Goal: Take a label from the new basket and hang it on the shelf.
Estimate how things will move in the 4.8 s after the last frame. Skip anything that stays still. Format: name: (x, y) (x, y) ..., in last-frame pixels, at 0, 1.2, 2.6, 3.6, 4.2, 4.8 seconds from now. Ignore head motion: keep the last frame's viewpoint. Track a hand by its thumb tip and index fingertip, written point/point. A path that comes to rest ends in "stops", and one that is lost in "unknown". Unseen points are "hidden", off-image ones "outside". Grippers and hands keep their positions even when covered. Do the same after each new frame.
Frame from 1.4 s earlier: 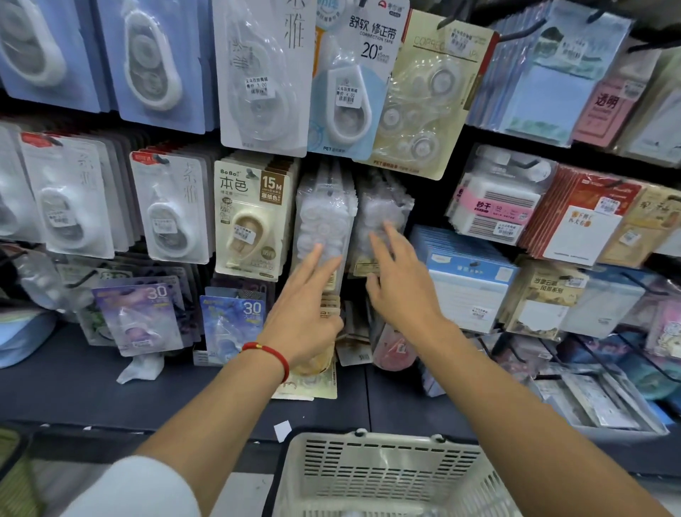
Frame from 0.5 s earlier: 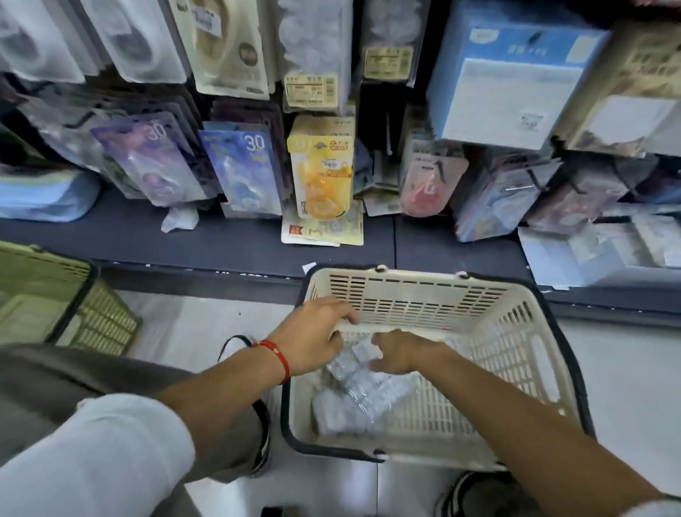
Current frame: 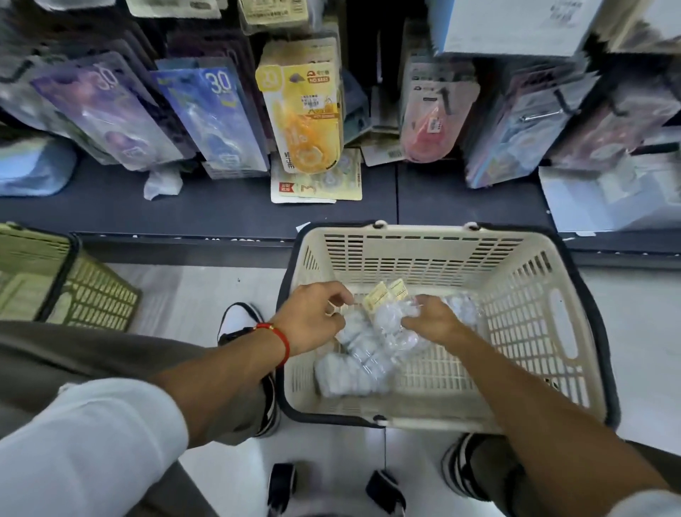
clear correction tape multipack with yellow label: (392, 314) (354, 275) outside outside outside outside
clear correction tape multipack with yellow label: (462, 311) (424, 324) outside outside outside outside
left hand: (336, 316)/(352, 304) (337, 291)/(321, 267) outside outside outside outside
right hand: (401, 322)/(408, 305) (428, 344)/(436, 324) outside outside outside outside

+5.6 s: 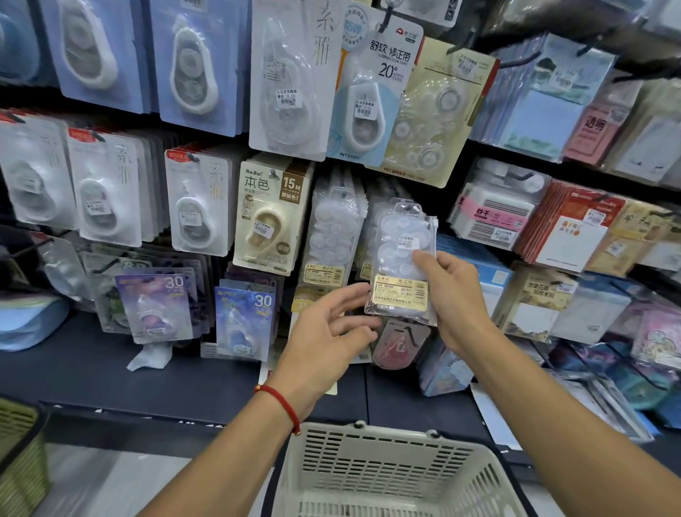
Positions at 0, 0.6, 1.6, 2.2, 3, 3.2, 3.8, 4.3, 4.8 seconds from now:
clear correction tape multipack with yellow label: (402, 263) (383, 237) (408, 305) (408, 305) (408, 305) (408, 305) (408, 305) hidden hidden
clear correction tape multipack with yellow label: hidden hidden outside (328, 478) (313, 431) (331, 412) (374, 338) (338, 263) (329, 261)
clear correction tape multipack with yellow label: hidden hidden outside outside (398, 495) (440, 401) (400, 351) (417, 270) (416, 263)
left hand: (367, 334)/(368, 287) (344, 295)/(347, 247) (322, 490)/(337, 485) (318, 496)/(309, 460) (311, 423)/(305, 424) (325, 402)/(324, 406) (367, 317)/(372, 320) (346, 245)/(323, 240) (332, 243)/(315, 236)
right hand: (413, 250)/(404, 263) (385, 280)/(377, 235) outside (362, 481)/(351, 499) (407, 512)/(389, 489) (449, 417)/(441, 389) (410, 348)/(425, 321) (424, 256)/(428, 246) (421, 251)/(431, 245)

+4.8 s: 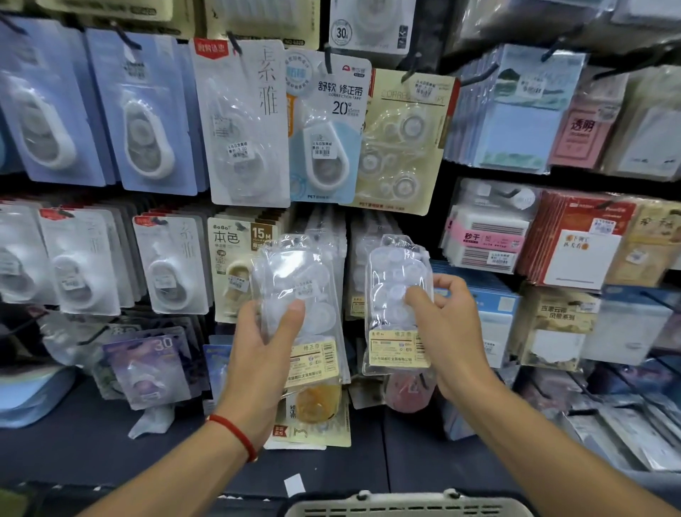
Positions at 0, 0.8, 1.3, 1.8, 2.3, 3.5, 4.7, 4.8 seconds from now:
clear correction tape multipack with yellow label: (300, 314) (307, 306) (305, 310) (320, 308) (306, 305) (315, 273) stops
clear correction tape multipack with yellow label: (398, 306) (357, 316) (390, 309) (363, 317) (392, 307) (375, 276) (389, 282) (389, 282)
left hand: (299, 296)/(286, 287) (335, 300)/(322, 305) (296, 290)/(294, 301) (344, 304)/(328, 309) (301, 304)/(303, 305) (331, 346)/(335, 293) (299, 319)/(309, 262) (293, 321)/(308, 263)
right hand: (405, 290)/(417, 280) (367, 304)/(366, 307) (403, 285)/(401, 295) (367, 310)/(367, 321) (399, 290)/(394, 293) (375, 339)/(363, 291) (329, 318)/(339, 248) (328, 317)/(338, 249)

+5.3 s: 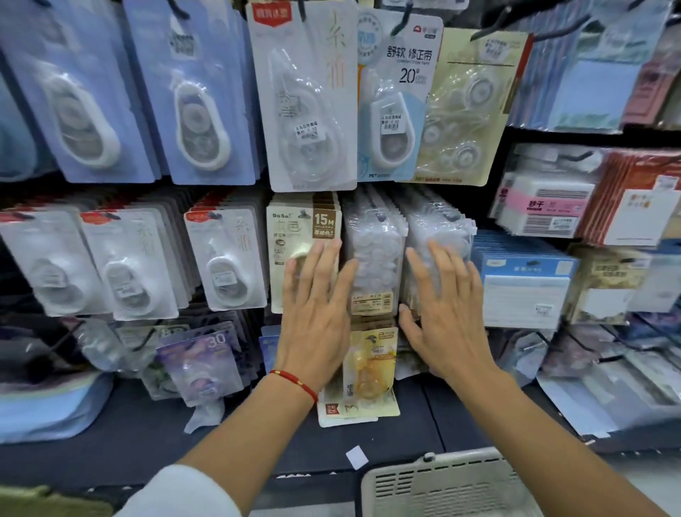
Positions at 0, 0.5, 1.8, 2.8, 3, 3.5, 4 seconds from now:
left hand: (329, 296)/(343, 256) (291, 318)/(292, 252) (141, 318)/(141, 264) (124, 343)/(114, 262) (121, 342)/(117, 262) (66, 335)/(42, 263) (60, 341)/(45, 266)
right hand: (410, 304)/(420, 248) (328, 292)/(328, 217) (238, 280)/(223, 241) (158, 306)/(137, 234) (139, 288)/(142, 232) (84, 295)/(40, 229) (140, 293)/(121, 245)

